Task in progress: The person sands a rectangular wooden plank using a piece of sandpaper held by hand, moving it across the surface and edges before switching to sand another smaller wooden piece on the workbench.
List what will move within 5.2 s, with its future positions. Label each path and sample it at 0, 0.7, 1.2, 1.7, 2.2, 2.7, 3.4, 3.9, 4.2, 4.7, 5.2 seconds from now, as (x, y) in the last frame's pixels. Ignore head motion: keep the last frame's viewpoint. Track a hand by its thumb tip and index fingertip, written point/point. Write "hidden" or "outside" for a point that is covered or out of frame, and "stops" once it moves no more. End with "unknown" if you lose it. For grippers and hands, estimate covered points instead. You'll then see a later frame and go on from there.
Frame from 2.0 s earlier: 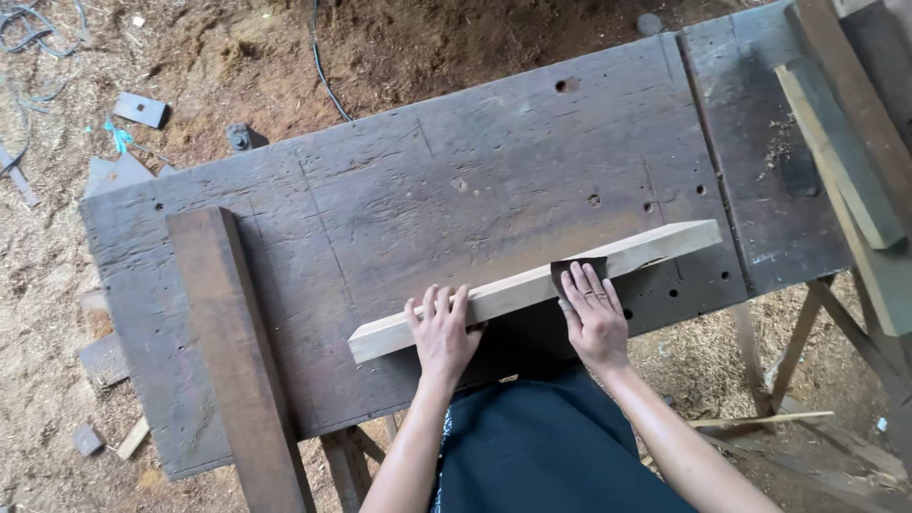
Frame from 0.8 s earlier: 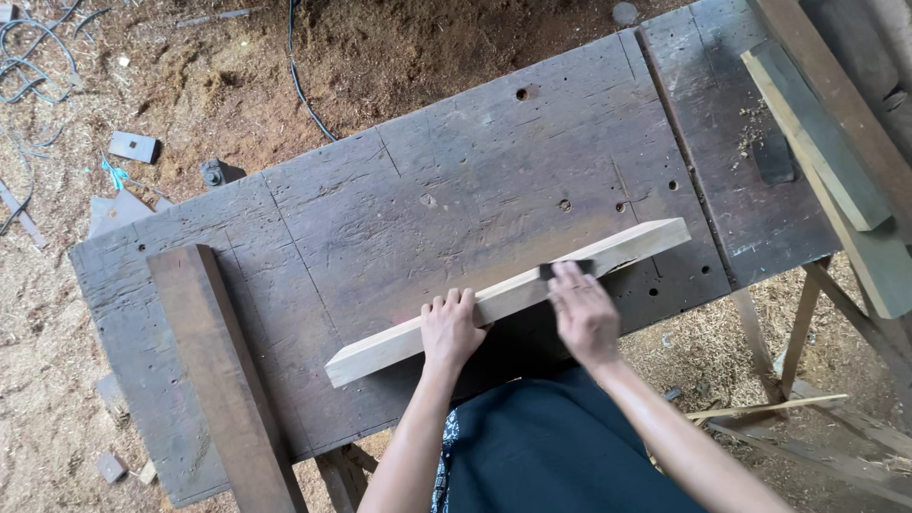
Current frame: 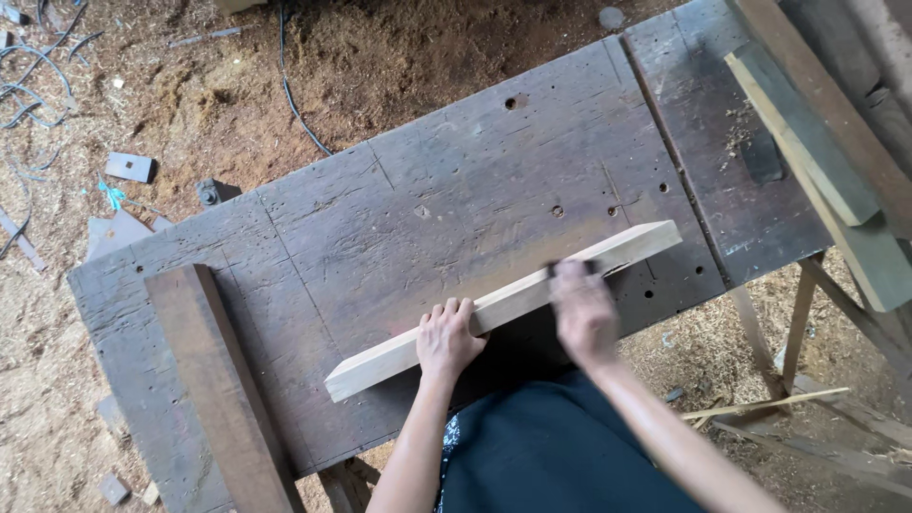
dark sandpaper piece: (573, 272) (578, 262) (547, 280) (537, 278) (579, 258) (530, 282) (563, 257) (540, 266) (539, 274) (581, 258) (552, 269)
right hand: (557, 301)/(549, 284) (561, 290)/(556, 272) (540, 310)/(530, 293) (546, 300)/(532, 286) (558, 281)/(553, 267) (531, 310)/(523, 294) (556, 295)/(545, 276) (552, 289)/(539, 277) (546, 301)/(533, 286) (569, 284)/(567, 276) (545, 294)/(538, 291)

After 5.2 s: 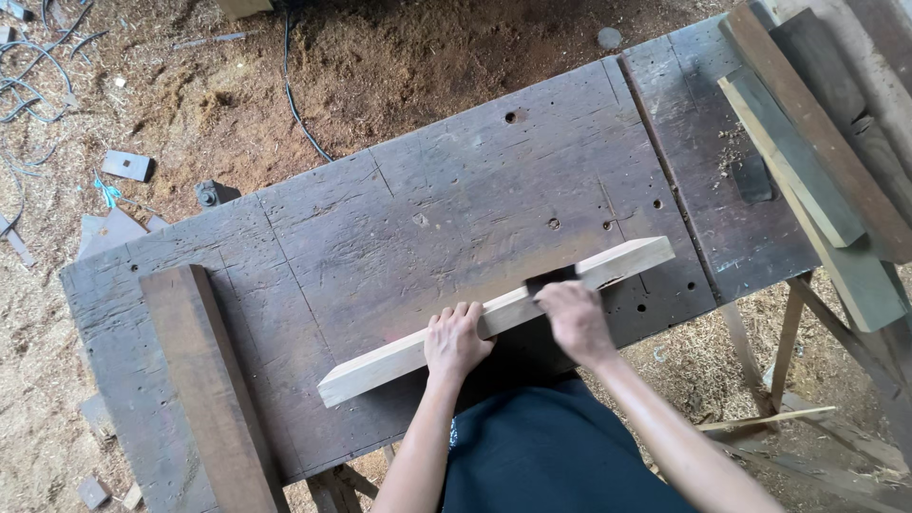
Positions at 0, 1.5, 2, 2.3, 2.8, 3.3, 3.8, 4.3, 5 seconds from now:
pale wooden plank: (496, 316) (495, 315) (494, 315) (492, 316) (490, 314) (487, 310) (485, 305) (490, 310) (484, 302)
dark sandpaper piece: (551, 281) (617, 244) (570, 260) (597, 249) (546, 280) (564, 271) (625, 248) (625, 252) (594, 259)
left hand: (488, 337)/(476, 312) (500, 332)/(490, 300) (502, 331)/(488, 305) (501, 333)/(487, 307) (502, 329)/(487, 306) (500, 326)/(482, 302) (497, 321)/(479, 297) (520, 320)/(499, 299) (507, 314)/(488, 293)
right hand: (544, 305)/(537, 302) (605, 261)/(600, 249) (569, 284)/(563, 277) (587, 262)/(581, 258) (554, 303)/(549, 300) (564, 298)/(559, 285) (602, 278)/(599, 261) (598, 280)/(602, 261) (581, 292)/(571, 269)

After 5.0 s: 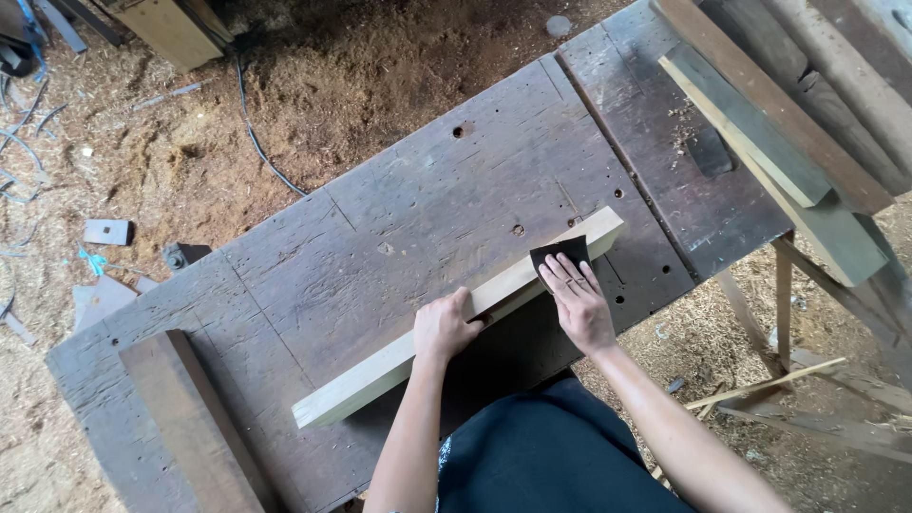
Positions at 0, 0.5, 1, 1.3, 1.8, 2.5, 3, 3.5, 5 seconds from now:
dark sandpaper piece: (560, 255) (516, 284) (542, 259) (531, 274) (565, 239) (576, 249) (602, 226) (539, 253) (535, 254)
left hand: (484, 322)/(463, 304) (482, 324)/(470, 300) (492, 323)/(469, 307) (495, 327)/(473, 310) (490, 328)/(471, 309) (513, 321)/(508, 282) (524, 310)/(509, 280) (514, 313)/(485, 294) (498, 321)/(468, 299)
right hand: (552, 290)/(539, 268) (526, 308)/(508, 296) (544, 285)/(536, 280) (532, 303)/(526, 297) (566, 263)/(557, 255) (577, 279)/(565, 269) (589, 251)/(584, 236) (544, 287)/(525, 268) (541, 286)/(521, 272)

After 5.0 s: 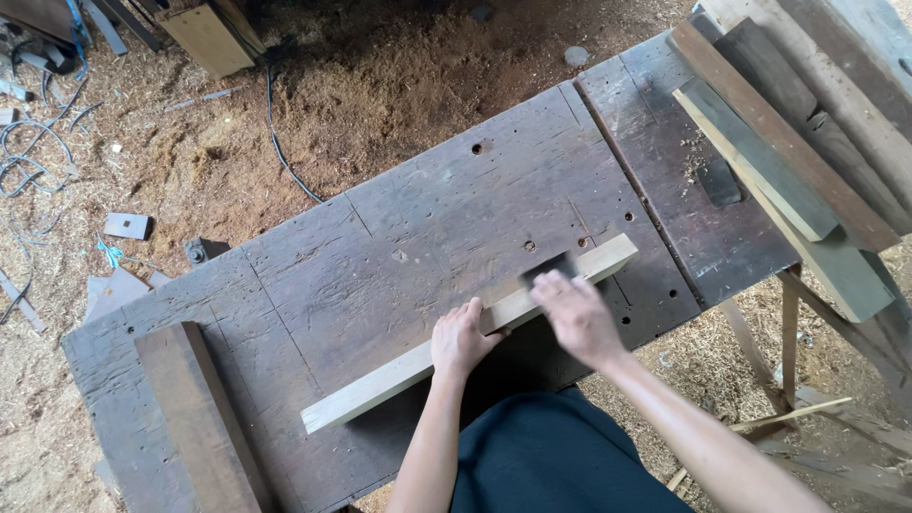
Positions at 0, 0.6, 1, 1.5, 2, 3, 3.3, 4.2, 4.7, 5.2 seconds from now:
dark sandpaper piece: (547, 271) (578, 251) (595, 252) (570, 260) (533, 294) (585, 257) (585, 260) (577, 278) (526, 306) (596, 256)
left hand: (507, 335)/(478, 311) (502, 332)/(475, 312) (506, 334)/(479, 313) (506, 334)/(482, 311) (506, 338)/(485, 316) (500, 338)/(485, 313) (504, 337)/(482, 314) (511, 345)/(493, 320) (512, 346)/(492, 324) (503, 342)/(483, 320)
right hand: (551, 302)/(532, 287) (571, 278)/(562, 266) (585, 277)/(577, 262) (564, 290)/(552, 281) (539, 330)/(522, 315) (574, 284)/(568, 269) (575, 284)/(569, 272) (570, 303)/(559, 292) (534, 339)/(520, 326) (590, 283)/(584, 270)

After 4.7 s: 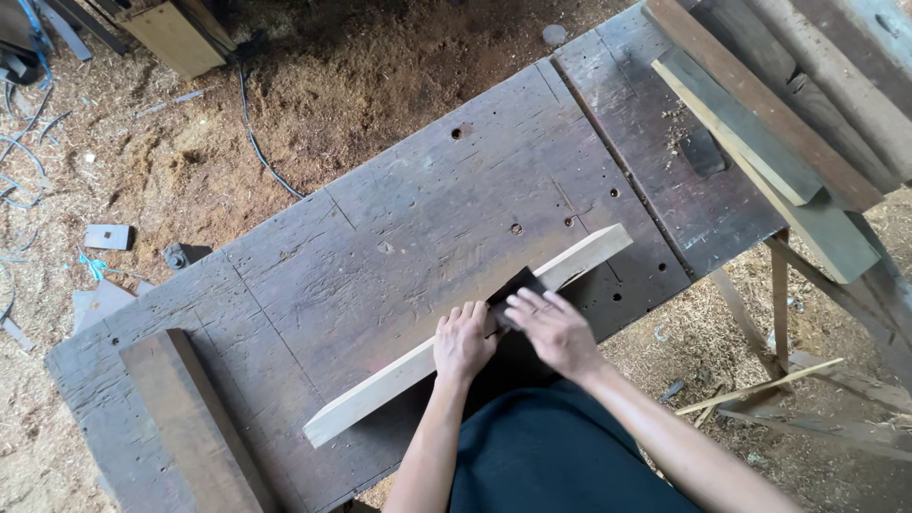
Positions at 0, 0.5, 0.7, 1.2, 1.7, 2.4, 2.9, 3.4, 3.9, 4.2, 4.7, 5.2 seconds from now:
pale wooden plank: (469, 332) (463, 324) (463, 325) (457, 314) (461, 307) (461, 318) (470, 322) (481, 331) (485, 332) (488, 333) (506, 325) (511, 313)
dark sandpaper piece: (516, 291) (584, 236) (528, 281) (507, 284) (502, 276) (497, 294) (532, 283) (506, 316) (465, 351) (459, 344) (474, 342) (468, 331)
left hand: (504, 332)/(484, 310) (495, 328)/(474, 307) (496, 327)/(477, 305) (465, 336)/(444, 306) (433, 343)/(415, 319) (426, 358)/(405, 333) (425, 367)/(408, 343) (432, 375)/(421, 354) (398, 406)/(377, 380) (398, 401)/(383, 383) (434, 393)/(410, 372) (420, 386)/(407, 359)
right hand: (526, 323)/(511, 311) (579, 263)/(573, 251) (534, 316)/(519, 304) (514, 314)/(504, 293) (504, 309)/(489, 290) (502, 322)/(483, 307) (525, 308)/(517, 298) (499, 349)/(494, 335) (485, 377)/(451, 351) (445, 383)/(434, 354) (461, 380)/(449, 352) (465, 368)/(449, 342)

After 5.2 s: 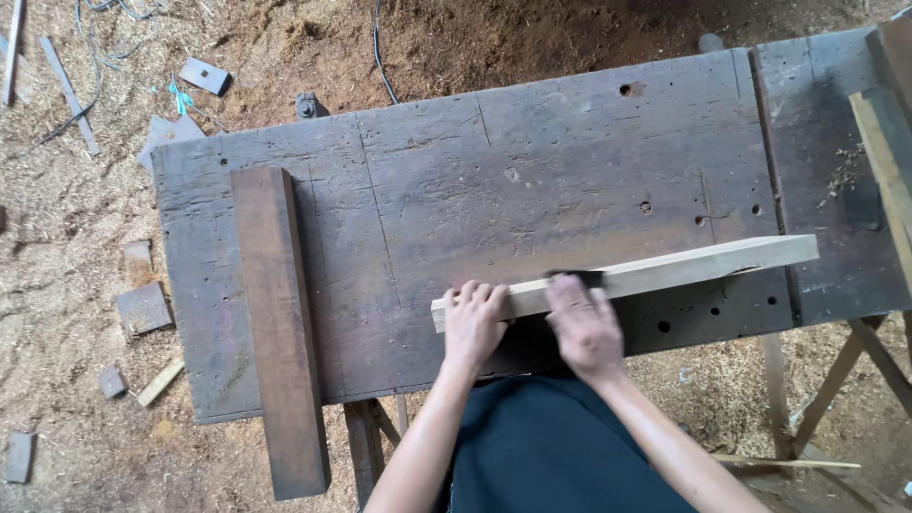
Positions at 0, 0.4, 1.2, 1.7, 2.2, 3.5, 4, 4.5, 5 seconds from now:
dark sandpaper piece: (574, 282) (580, 279) (609, 277) (552, 292) (591, 276) (562, 282) (557, 288) (601, 271) (552, 287)
left hand: (502, 319)/(503, 288) (488, 323)/(483, 293) stops
right hand: (556, 316)/(551, 286) (557, 308)/(557, 282) (588, 298)/(587, 284) (537, 327)/(529, 310) (574, 302)/(565, 289) (548, 310)/(538, 299) (556, 327)/(541, 313) (582, 290)/(581, 283) (537, 317)/(536, 312)

